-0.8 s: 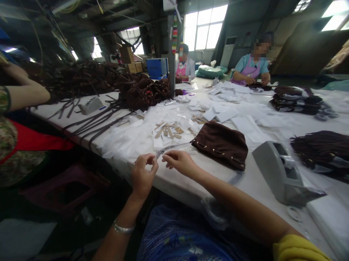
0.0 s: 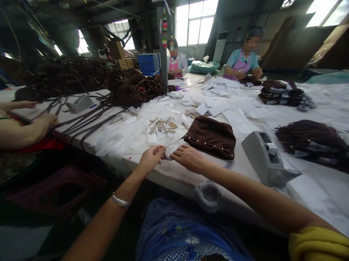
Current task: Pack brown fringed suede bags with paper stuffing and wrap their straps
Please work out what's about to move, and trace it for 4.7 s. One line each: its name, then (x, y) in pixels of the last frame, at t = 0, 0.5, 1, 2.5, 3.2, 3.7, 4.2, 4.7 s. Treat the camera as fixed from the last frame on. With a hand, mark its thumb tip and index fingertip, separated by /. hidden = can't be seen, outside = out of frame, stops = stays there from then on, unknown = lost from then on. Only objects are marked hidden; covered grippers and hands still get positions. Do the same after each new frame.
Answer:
short plastic-wrapped bag strap: (168, 152) (176, 149) (175, 149) (184, 151) (184, 149) (184, 154) (181, 156) (181, 154)
left hand: (166, 148)/(166, 149) (173, 151)/(175, 154) (175, 150)/(175, 151) (185, 150)/(185, 152) (184, 151)/(181, 148) (184, 154)/(183, 154) (180, 158)/(180, 157) (180, 158)/(180, 157)
right hand: (176, 159)/(173, 158) (185, 151)/(180, 149) (188, 151)/(189, 161) (190, 156)/(182, 152) (190, 152)/(188, 153) (185, 155)/(186, 161) (174, 131)/(173, 131) (173, 130)/(174, 129)

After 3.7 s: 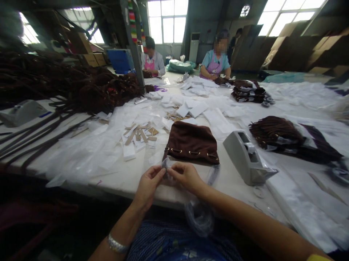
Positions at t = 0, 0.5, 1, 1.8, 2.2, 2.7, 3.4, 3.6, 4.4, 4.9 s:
short plastic-wrapped bag strap: (167, 168) (164, 170) (164, 167) (161, 171) (161, 171) (161, 168) (161, 169) (158, 168) stops
small cardboard strip: hidden hidden (153, 138) (164, 126) (168, 142) (176, 168) (172, 174) (169, 174) (167, 175) (161, 172)
left hand: (167, 170)/(166, 167) (163, 174)/(163, 171) (163, 173)/(164, 170) (162, 172)/(161, 168) (159, 170)/(159, 167) (159, 169)/(157, 165) (161, 170)/(157, 165) (160, 169)/(156, 163) stops
right hand: (168, 170)/(170, 177) (155, 139)/(153, 139) (154, 137)/(155, 136) (177, 130)/(174, 130) (188, 155)/(191, 154) (184, 172)/(179, 173) (174, 176)/(176, 185) (172, 176)/(174, 184) (170, 177)/(172, 184) (160, 172)/(162, 174)

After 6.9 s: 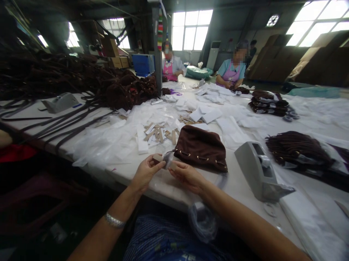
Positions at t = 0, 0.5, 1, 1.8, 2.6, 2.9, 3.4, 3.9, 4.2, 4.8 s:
short plastic-wrapped bag strap: (167, 160) (169, 158) (171, 158) (172, 161) (171, 162) (173, 162) (176, 160) (177, 157) stops
small cardboard strip: (159, 159) (164, 162) (166, 162) (169, 164) (169, 167) (171, 166) (171, 164) (172, 163) stops
left hand: (166, 162)/(163, 156) (167, 163)/(165, 157) (170, 166)/(168, 162) (168, 163)/(169, 162) (167, 165)/(166, 166) (169, 165)/(168, 163) (171, 168)/(172, 160) (173, 170)/(175, 157) (171, 164)/(170, 159) (175, 165)/(171, 159)
right hand: (172, 167)/(169, 162) (169, 161)/(170, 165) (172, 162)/(174, 165) (171, 164)/(172, 167) (172, 168)/(171, 168) (172, 166)/(173, 168) (176, 164)/(174, 165) (176, 164)/(173, 161) (177, 163)/(173, 163) (192, 164)/(189, 161)

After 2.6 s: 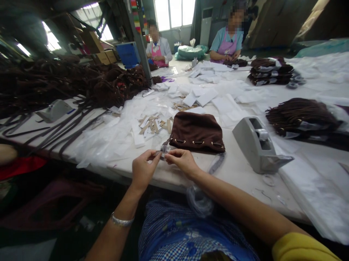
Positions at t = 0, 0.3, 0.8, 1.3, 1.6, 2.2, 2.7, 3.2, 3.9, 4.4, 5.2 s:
short plastic-wrapped bag strap: (165, 151) (166, 150) (169, 147) (169, 145) (167, 147) (168, 145) (166, 148) (166, 149) (168, 149) (168, 150) (167, 152)
small cardboard strip: (163, 155) (165, 154) (165, 153) (165, 151) (165, 150) (167, 149) (166, 153) stops
left hand: (161, 154)/(160, 155) (163, 154)/(162, 152) (166, 156)/(166, 149) (167, 158)/(168, 145) (164, 152)/(164, 148) (168, 153)/(165, 148) (169, 156)/(165, 151) (168, 156)/(164, 150) (169, 157)/(166, 151) stops
right hand: (164, 156)/(165, 157) (165, 154)/(167, 156) (168, 151)/(168, 153) (168, 152)/(167, 150) (168, 151)/(167, 151) (184, 149)/(181, 147) (282, 146)/(276, 151) (292, 166)/(290, 167) (170, 155)/(173, 159) (170, 156)/(168, 156) (170, 155)/(169, 154)

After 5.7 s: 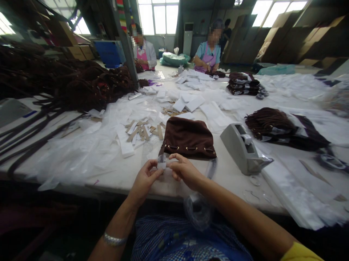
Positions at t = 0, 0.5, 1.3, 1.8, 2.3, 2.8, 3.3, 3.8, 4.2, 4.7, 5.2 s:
brown fringed suede bag: (189, 138) (189, 138) (188, 130) (196, 141) (178, 159) (200, 167) (185, 151) (187, 161) (188, 159) (188, 154) (186, 160)
short plastic-wrapped bag strap: (162, 162) (154, 156) (152, 136) (160, 134) (170, 132) (182, 129) stops
small cardboard strip: (161, 165) (153, 160) (151, 138) hidden hidden hidden hidden hidden hidden hidden hidden
left hand: (163, 169)/(160, 164) (154, 163)/(151, 154) (153, 134)/(146, 122) (195, 179)/(189, 186) (202, 112)/(189, 101) (165, 168)/(162, 164) (171, 158)/(162, 146) (167, 163)/(161, 150) (186, 175)/(190, 153) (193, 163)/(194, 153) (189, 168)/(187, 144)
right hand: (167, 165)/(169, 160) (188, 151)/(185, 149) (202, 119)/(203, 121) (217, 134)/(218, 133) (207, 165)/(215, 179) (237, 189)/(238, 205) (209, 160)/(211, 145) (216, 168)/(212, 161) (201, 174)/(202, 156) (199, 161)/(195, 157) (204, 155)/(202, 159)

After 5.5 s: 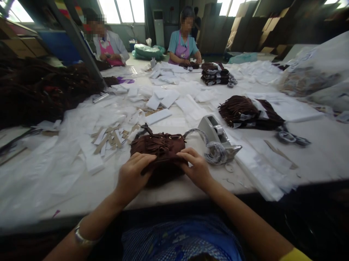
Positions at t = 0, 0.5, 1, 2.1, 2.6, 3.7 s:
brown fringed suede bag: (159, 156) (159, 158) (159, 160) (160, 164) (158, 161) (158, 158)
left hand: (153, 165)/(156, 159) (158, 165)/(152, 166) (137, 175)/(121, 166) (132, 176)/(131, 169) (138, 173)/(137, 166) (138, 176)/(143, 168)
right hand: (177, 163)/(174, 156) (172, 161)/(168, 154) (181, 161)/(186, 151) (186, 171)/(188, 168) (184, 162)/(182, 156) (186, 168)/(180, 165)

